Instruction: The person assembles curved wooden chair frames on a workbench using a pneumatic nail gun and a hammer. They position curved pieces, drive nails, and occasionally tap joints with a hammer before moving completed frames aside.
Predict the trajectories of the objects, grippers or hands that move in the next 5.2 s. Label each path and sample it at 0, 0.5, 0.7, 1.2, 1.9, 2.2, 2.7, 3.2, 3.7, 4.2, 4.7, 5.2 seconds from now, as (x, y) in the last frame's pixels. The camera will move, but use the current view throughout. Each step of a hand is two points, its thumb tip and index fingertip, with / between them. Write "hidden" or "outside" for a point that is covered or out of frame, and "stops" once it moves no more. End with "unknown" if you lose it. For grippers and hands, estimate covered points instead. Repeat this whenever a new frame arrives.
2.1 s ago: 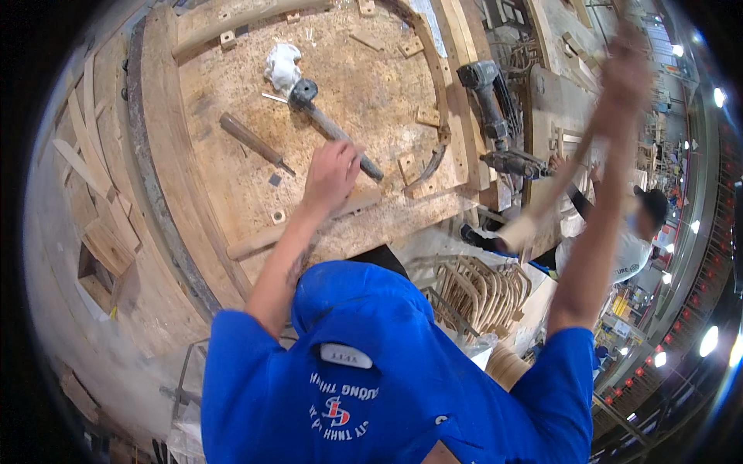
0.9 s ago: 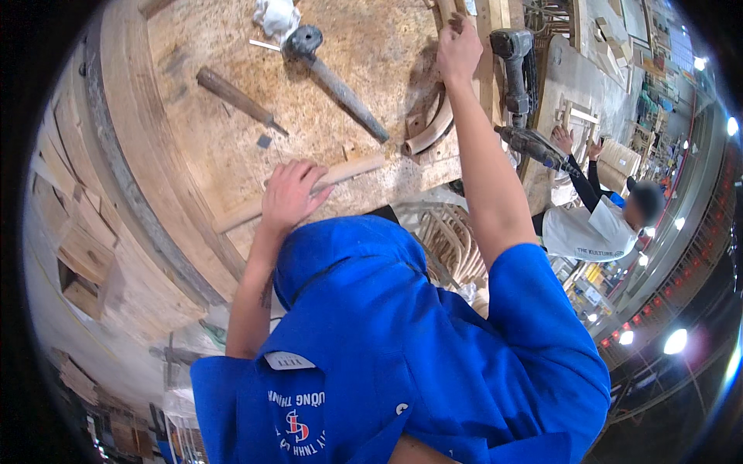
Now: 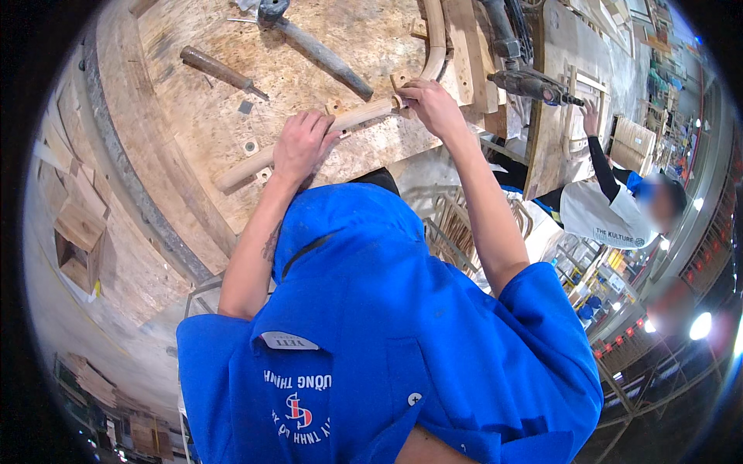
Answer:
U-shaped curved wooden piece: (435, 21) (429, 10) outside outside outside outside outside outside (436, 3) (435, 30) (438, 5) (438, 5)
left hand: (338, 137)/(332, 122) (338, 137)/(330, 124) (328, 84)/(317, 76) outside outside outside outside outside outside outside outside (327, 96)/(322, 90)
right hand: (411, 102)/(400, 90) (405, 101)/(404, 96) (376, 11)/outside outside outside outside outside outside outside outside (367, 154)/(363, 152) (540, 94)/(542, 91)

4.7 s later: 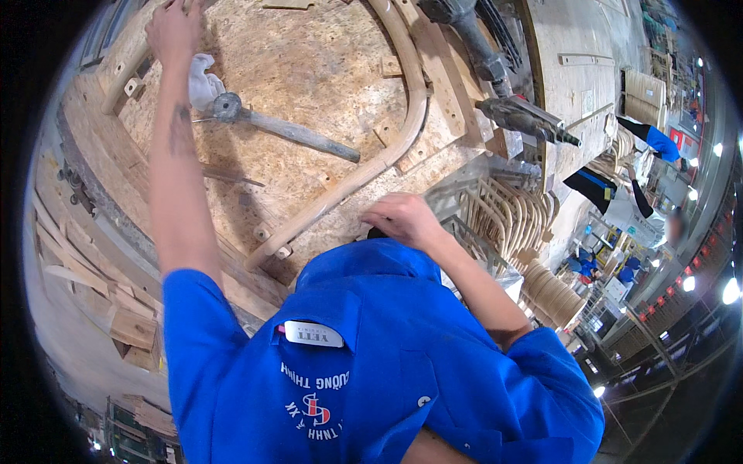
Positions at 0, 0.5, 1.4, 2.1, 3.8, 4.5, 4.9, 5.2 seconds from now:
round wooden side rail: (157, 35) (170, 25) stops
gray pneumatic nail gun: (474, 32) (474, 32) (589, 172) (444, 193) (468, 131) stops
left hand: outside (318, 168)/(312, 162) (334, 167)/(328, 161) stops
right hand: (367, 221)/(365, 216) (537, 108)/(540, 101) (581, 176)/(583, 172) (437, 210)/(440, 208) (456, 136)/(459, 134) stops

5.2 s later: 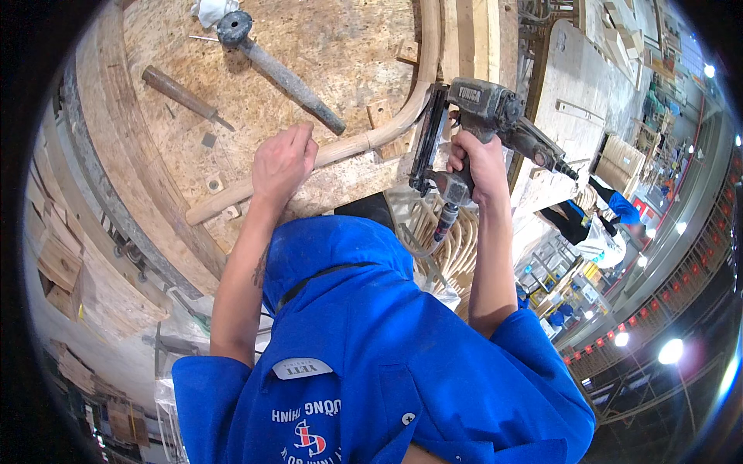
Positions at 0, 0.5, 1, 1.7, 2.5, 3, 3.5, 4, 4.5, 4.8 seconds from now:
gray pneumatic nail gun: (468, 131) (464, 130) (474, 44) outside outside outside outside outside outside (438, 179)
left hand: (310, 139)/(309, 130) (309, 138)/(309, 128) (312, 137)/(307, 133) (318, 141)/(312, 138) (318, 142)/(311, 135) (321, 140)/(313, 135) (321, 141)/(315, 133) (321, 142)/(315, 135) (316, 138)/(313, 125) (101, 149)/(104, 152)
right hand: (455, 135)/(459, 137) (452, 136)/(456, 138) (460, 33)/(462, 50) outside outside outside outside outside outside (425, 185)/(429, 168)

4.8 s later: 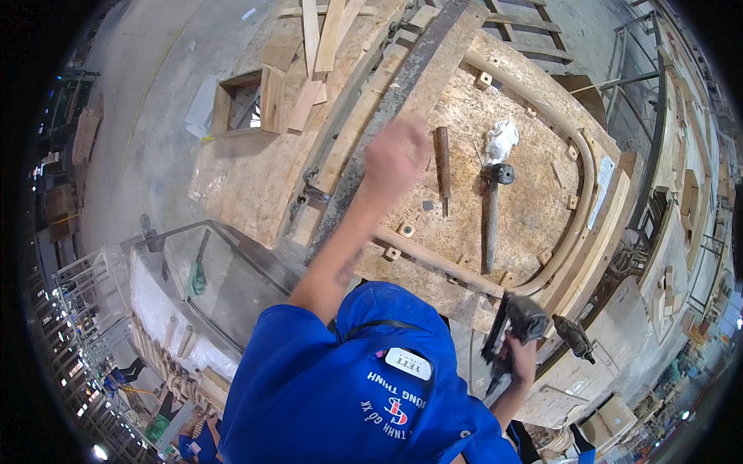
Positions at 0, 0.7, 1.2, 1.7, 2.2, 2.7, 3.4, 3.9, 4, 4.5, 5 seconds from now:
gray pneumatic nail gun: (517, 333) (507, 328) (506, 326) (504, 331) (494, 336) (475, 331) (475, 330) (475, 329) stops
flat wooden slat: (310, 29) (311, 10) (343, 92) (421, 117) (473, 149) (438, 130) (436, 140) (437, 140) (435, 140) (433, 148) (428, 135)
left hand: (423, 136)/(418, 137) (296, 42)/(301, 37) (332, 185)/(336, 179) (420, 236)/(409, 218) (464, 200)/(481, 212) (438, 198)/(427, 195) (425, 206)/(412, 183) (428, 205)/(413, 183) (426, 202)/(411, 182) (421, 216)/(409, 184) (407, 198)/(415, 196)
right hand: (508, 332)/(514, 324) (495, 326)/(498, 328) (495, 324)/(494, 329) (493, 328)/(490, 335) (479, 336)/(479, 342) (463, 339)/(475, 332) (461, 336)/(472, 330) (461, 337)/(471, 332) (459, 337)/(468, 334) (460, 336)/(471, 329) (458, 334)/(471, 325)

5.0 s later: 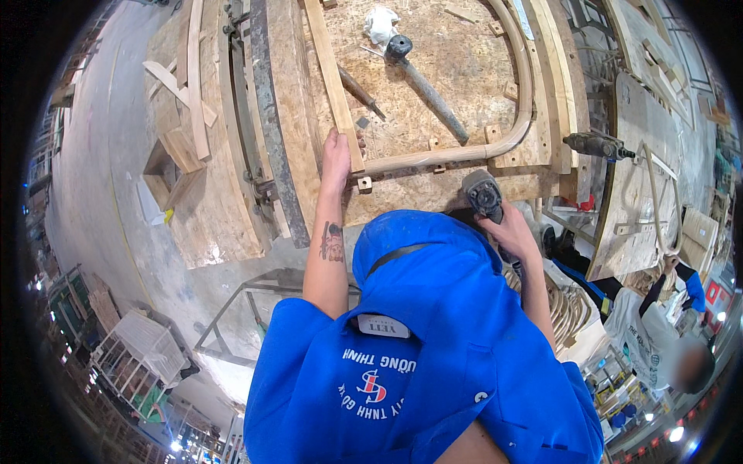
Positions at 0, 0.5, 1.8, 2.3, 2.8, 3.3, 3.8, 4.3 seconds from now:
gray pneumatic nail gun: (486, 203) (480, 205) (398, 148) (388, 147) (358, 20) outside (430, 12) (512, 215)
flat wooden slat: (331, 75) (332, 79) (357, 85) (357, 85) (357, 85) (357, 85) (357, 85) (339, 72)
left hand: (344, 134)/(352, 128) (347, 136)/(352, 130) (363, 204)/(367, 198) (333, 213)/(338, 203) (324, 188)/(325, 182) (333, 193)/(329, 185) (330, 192)/(325, 182) (342, 104)/(325, 99)
right hand: (478, 219)/(488, 204) (475, 222)/(485, 206) (395, 168)/(403, 173) (385, 167)/(398, 171) (339, 29)/(352, 32) outside (419, 22)/(428, 25) (497, 229)/(507, 221)

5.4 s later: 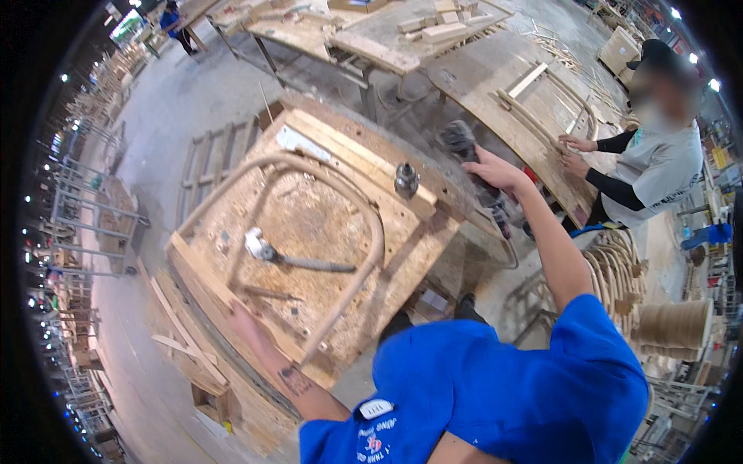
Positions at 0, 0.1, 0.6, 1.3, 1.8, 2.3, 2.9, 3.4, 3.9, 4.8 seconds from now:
U-shaped curved wooden piece: (337, 180) (325, 189) (269, 184) (498, 133) (537, 287) (528, 312) (488, 339) (515, 289) (500, 229) (481, 236)
round wooden side rail: (331, 316) (329, 328) (319, 364) (712, 305) (674, 290) (672, 299) (641, 322) (572, 321) (553, 287) (526, 244)
round wooden side rail: (212, 195) (190, 211) (77, 201) (360, 85) (501, 92) (519, 95) (527, 119) (516, 200) (480, 187) (465, 189)
gray pneumatic nail gun: (470, 160) (429, 147) (382, 148) (367, 158) stops
flat wooden slat: (226, 296) (213, 311) (141, 377) (580, 223) (653, 168) (647, 174) (640, 180) (552, 250) (522, 226) (500, 214)
left hand: (228, 303)/(231, 302) (224, 312)/(229, 311) (195, 415)/(202, 418) unknown
right hand: (456, 169)/(460, 155) (421, 159)/(429, 135) (362, 184)/(358, 145) (542, 174)/(537, 147) (531, 289)/(530, 277) (539, 318)/(540, 304) (512, 362)/(515, 343) (528, 305)/(530, 295) (507, 231)/(506, 225) (504, 238)/(505, 237)

